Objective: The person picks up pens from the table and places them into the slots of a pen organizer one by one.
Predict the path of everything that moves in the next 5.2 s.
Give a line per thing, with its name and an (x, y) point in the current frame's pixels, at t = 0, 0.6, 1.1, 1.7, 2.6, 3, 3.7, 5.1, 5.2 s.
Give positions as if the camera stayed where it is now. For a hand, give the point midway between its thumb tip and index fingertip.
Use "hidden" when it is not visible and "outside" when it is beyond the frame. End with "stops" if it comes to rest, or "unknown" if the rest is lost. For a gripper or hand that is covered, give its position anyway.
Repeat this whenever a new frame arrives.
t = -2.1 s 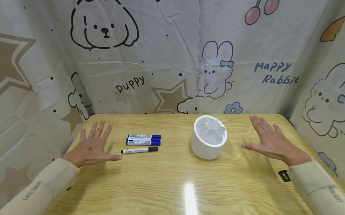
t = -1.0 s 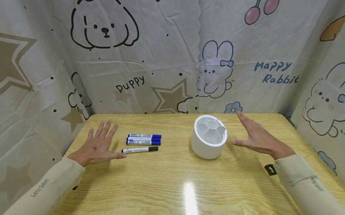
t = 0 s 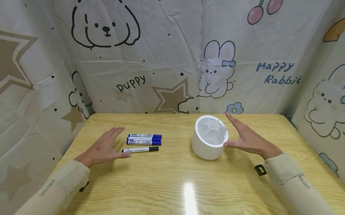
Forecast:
white marker with black cap: (140, 150) (140, 150) (140, 150) (140, 150) (141, 150) (140, 150) (141, 147) (146, 135) (147, 133)
left hand: (129, 140) (131, 143) (131, 146) (132, 148) (131, 152) (130, 151) (129, 145) (135, 128) (136, 127)
right hand: (222, 128) (216, 129) (214, 130) stops

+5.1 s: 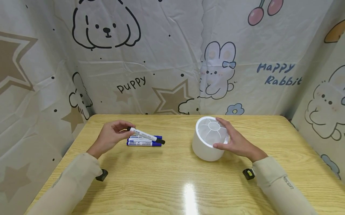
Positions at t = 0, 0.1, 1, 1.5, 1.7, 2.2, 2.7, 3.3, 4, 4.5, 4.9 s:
white marker with black cap: (146, 136) (148, 134) (156, 122) (161, 119) (164, 119) (169, 116) (174, 114) (179, 113) (185, 112) (190, 111) (191, 111)
left hand: (135, 129) (136, 128) (142, 117) (148, 114) (151, 113) (155, 110) (159, 109) (164, 108) (172, 107) (177, 105) (179, 105)

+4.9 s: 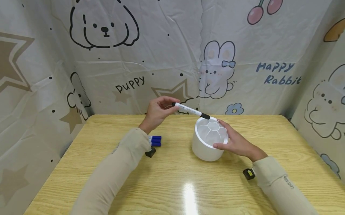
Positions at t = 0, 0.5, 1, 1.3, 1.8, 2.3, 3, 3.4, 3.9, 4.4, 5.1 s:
white marker with black cap: (191, 110) (195, 111) (197, 111) (200, 111) (203, 111) (205, 112) (206, 112) (206, 112) (210, 117) stops
left hand: (178, 105) (182, 105) (186, 104) (189, 103) (193, 101) (196, 103) (198, 103) (198, 104) (195, 106) (179, 108) (154, 119)

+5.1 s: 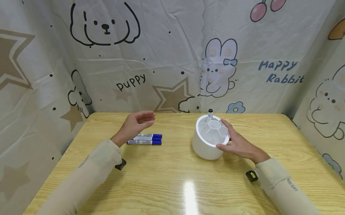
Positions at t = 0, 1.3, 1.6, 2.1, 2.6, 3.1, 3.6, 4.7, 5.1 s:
left hand: (154, 118) (142, 128) (140, 129) (140, 130) (140, 134) (140, 137) (141, 138) (139, 144) (141, 142)

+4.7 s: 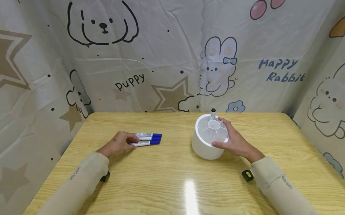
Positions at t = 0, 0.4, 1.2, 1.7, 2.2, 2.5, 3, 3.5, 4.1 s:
white marker with blue cap: (143, 143) (144, 142) (145, 137) (145, 136) (148, 131) (150, 127) (152, 121) (154, 117) (157, 113)
left hand: (139, 144) (140, 142) (140, 133) (139, 127) (140, 122) (141, 117) (142, 112) (143, 108) (146, 106)

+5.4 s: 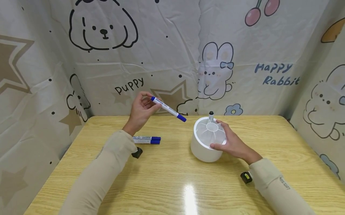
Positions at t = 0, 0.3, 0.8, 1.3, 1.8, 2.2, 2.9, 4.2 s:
white marker with blue cap: (168, 109) (171, 108) (173, 107) (176, 106) (180, 106) (183, 107) (188, 109) (193, 113)
left hand: (157, 102) (159, 101) (162, 100) (165, 99) (169, 100) (172, 101) (177, 102) (185, 105)

